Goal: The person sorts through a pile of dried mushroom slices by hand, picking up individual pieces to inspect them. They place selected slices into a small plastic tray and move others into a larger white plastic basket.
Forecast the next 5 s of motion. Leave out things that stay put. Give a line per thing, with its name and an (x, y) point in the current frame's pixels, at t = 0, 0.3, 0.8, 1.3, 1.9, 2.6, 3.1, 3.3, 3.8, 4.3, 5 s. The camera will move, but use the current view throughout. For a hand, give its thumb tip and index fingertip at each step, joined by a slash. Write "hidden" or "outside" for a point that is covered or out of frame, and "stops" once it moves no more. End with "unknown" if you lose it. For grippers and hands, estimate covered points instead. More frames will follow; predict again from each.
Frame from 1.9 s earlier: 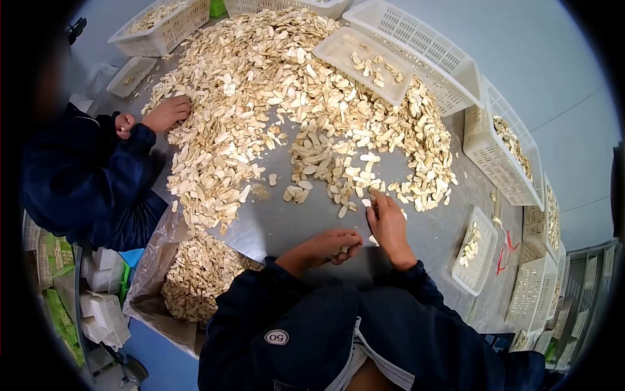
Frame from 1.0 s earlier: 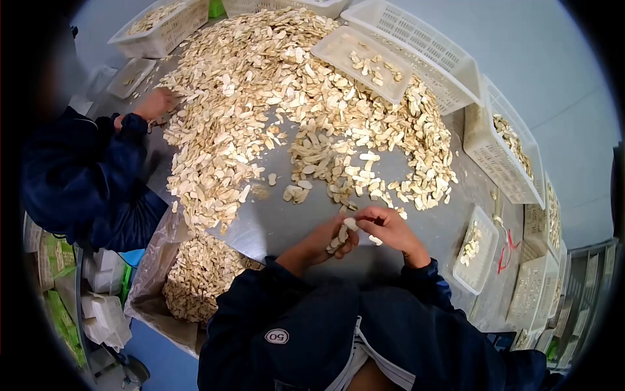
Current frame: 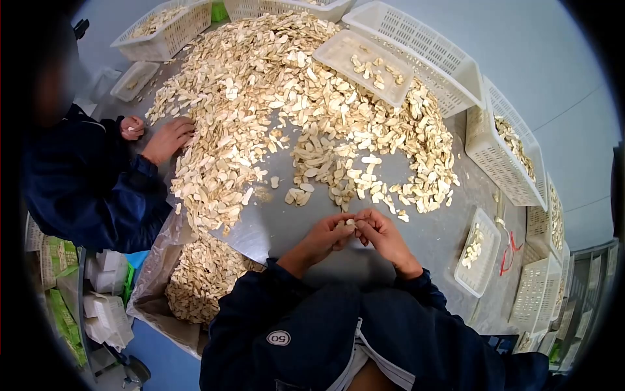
long thin mushroom slice: hidden hidden hidden hidden hidden hidden (346, 181) (348, 198) (341, 214) (344, 217) (340, 221)
left hand: (351, 227)/(360, 217) (350, 225)/(356, 217) (354, 227)/(358, 218) (348, 222)/(353, 218) (346, 223)/(351, 218) (344, 218)/(346, 220) (341, 216)/(345, 210) (340, 213)/(344, 211) (344, 217)/(345, 217) (346, 223)/(345, 214) (349, 228)/(352, 219)
right hand: (360, 223)/(355, 222) (355, 229)/(355, 220) (355, 232)/(359, 224) (359, 226)/(362, 222) (343, 181)/(344, 174) (343, 167)/(334, 156) (353, 189)/(352, 186) (353, 210)/(348, 211) (352, 227)/(352, 221) (350, 230)/(351, 221) (351, 233)/(350, 222)

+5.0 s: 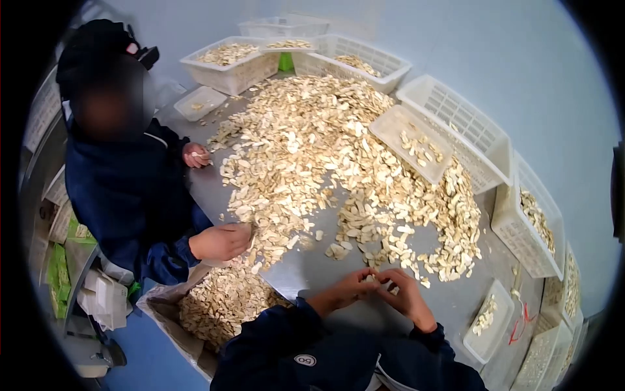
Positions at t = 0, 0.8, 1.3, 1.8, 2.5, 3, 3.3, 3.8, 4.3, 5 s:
handful of dried mushroom slices: (364, 282) (364, 287) (361, 290) (365, 294) (349, 295) (344, 285) (348, 295) (349, 295) (349, 294) (351, 290)
short cream mushroom slice: hidden hidden hidden hidden (349, 247) (360, 256) hidden hidden hidden hidden
left hand: (378, 284)/(381, 278) (369, 264)/(384, 273) (366, 265)/(381, 277) (375, 274)/(380, 292) (359, 280)/(365, 285) (348, 261)/(361, 269) (361, 279)/(366, 285) (362, 281)/(370, 285) (363, 280)/(370, 284) (360, 274)/(365, 281)
right hand: (379, 289)/(380, 279) (376, 283)/(381, 275) (369, 284)/(374, 275) (366, 258)/(365, 249) (353, 252)/(352, 242) (365, 255)/(359, 251) (334, 250)/(335, 234) (352, 250)/(350, 242) (337, 252)/(336, 246) (355, 241)/(354, 234)

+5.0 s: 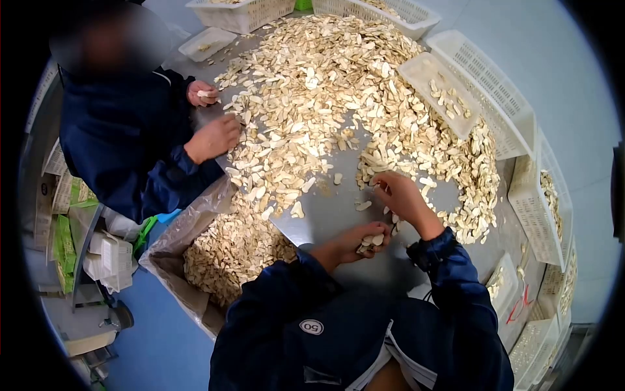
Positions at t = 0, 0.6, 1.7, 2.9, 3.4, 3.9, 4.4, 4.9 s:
left hand: (382, 226)/(386, 234) (382, 238)/(388, 236) (385, 239)/(390, 241) (384, 239)/(390, 242) (384, 230)/(391, 237) stops
right hand: (379, 189)/(378, 181) (375, 186)/(375, 183) (361, 202)/(364, 190) (357, 205)/(352, 200) (375, 196)/(377, 192) (381, 173)/(378, 165) (377, 170)/(377, 162) (372, 177)/(372, 171)

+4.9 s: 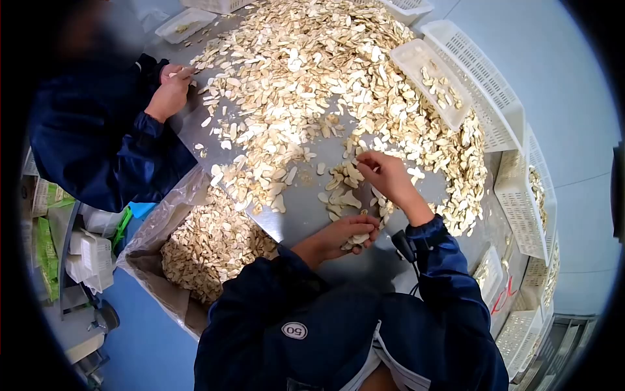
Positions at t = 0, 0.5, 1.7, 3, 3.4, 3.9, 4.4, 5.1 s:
left hand: (371, 226)/(377, 226) (370, 227)/(377, 227) (376, 235)/(376, 242) (370, 223)/(379, 225) (370, 222)/(377, 225) (370, 221)/(377, 225) (365, 213)/(377, 222) (369, 219)/(376, 223)
right hand: (360, 169)/(360, 162) (363, 172)/(361, 162) (354, 206)/(358, 202) (380, 171)/(382, 166) (368, 173)/(368, 163) (365, 161)/(366, 153) (362, 164)/(363, 151) (358, 168)/(356, 160)

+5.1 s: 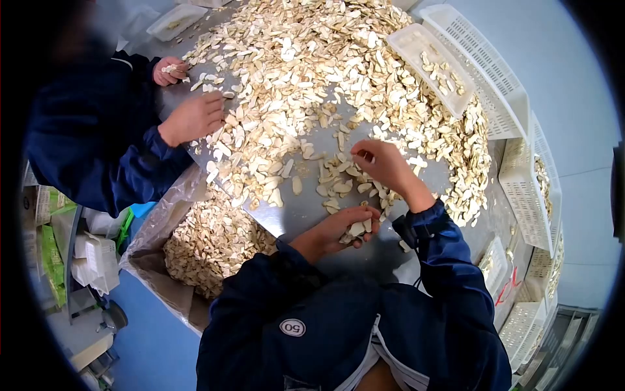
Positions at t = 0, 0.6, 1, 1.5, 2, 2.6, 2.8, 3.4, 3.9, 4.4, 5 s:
handful of dried mushroom slices: (356, 231) (356, 227) (358, 229) (355, 229) (357, 233) (357, 232) (358, 232) (357, 232) (366, 236) (373, 248) (370, 245)
narrow white mushroom slice: hidden hidden hidden hidden hidden (396, 176) (396, 177) (388, 190) (385, 222) (392, 237) (403, 232)
left hand: (368, 212)/(376, 216) (365, 205)/(376, 214) (368, 206)/(377, 217) (361, 199)/(379, 218) (369, 213)/(377, 222) (369, 212)/(378, 221) (369, 212)/(377, 220) (372, 215)/(377, 217) (382, 225)/(382, 225) (390, 237)/(392, 235) (385, 229)/(388, 226)
right hand: (357, 159)/(354, 151) (375, 185)/(371, 184) (378, 194)/(377, 190) (371, 220)/(366, 210) (388, 168)/(382, 161) (399, 181)/(397, 171) (399, 182)/(394, 173) (392, 196)/(391, 188) (391, 227)/(390, 219) (401, 247)/(400, 235) (411, 239)/(410, 230)

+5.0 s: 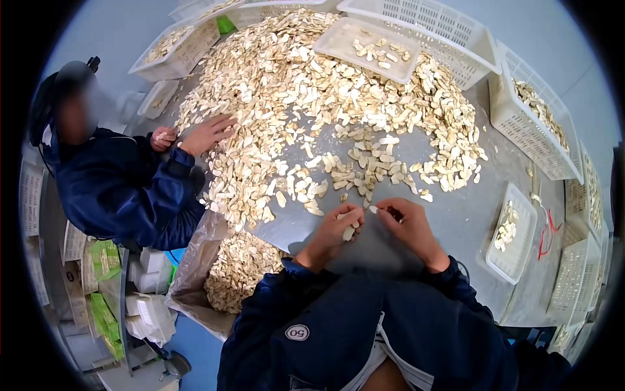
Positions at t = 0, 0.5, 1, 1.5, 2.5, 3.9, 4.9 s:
left hand: (357, 211)/(364, 208) (353, 210)/(361, 217) (347, 211)/(356, 213) (346, 209)/(356, 212) (345, 203)/(358, 210) (355, 214)/(363, 220) (354, 213)/(362, 217)
right hand: (383, 213)/(381, 205) (366, 175)/(365, 164) (352, 161)/(352, 151) (349, 154)/(346, 148) (343, 175)/(341, 165) (358, 177)/(349, 168) (361, 187)/(356, 180)

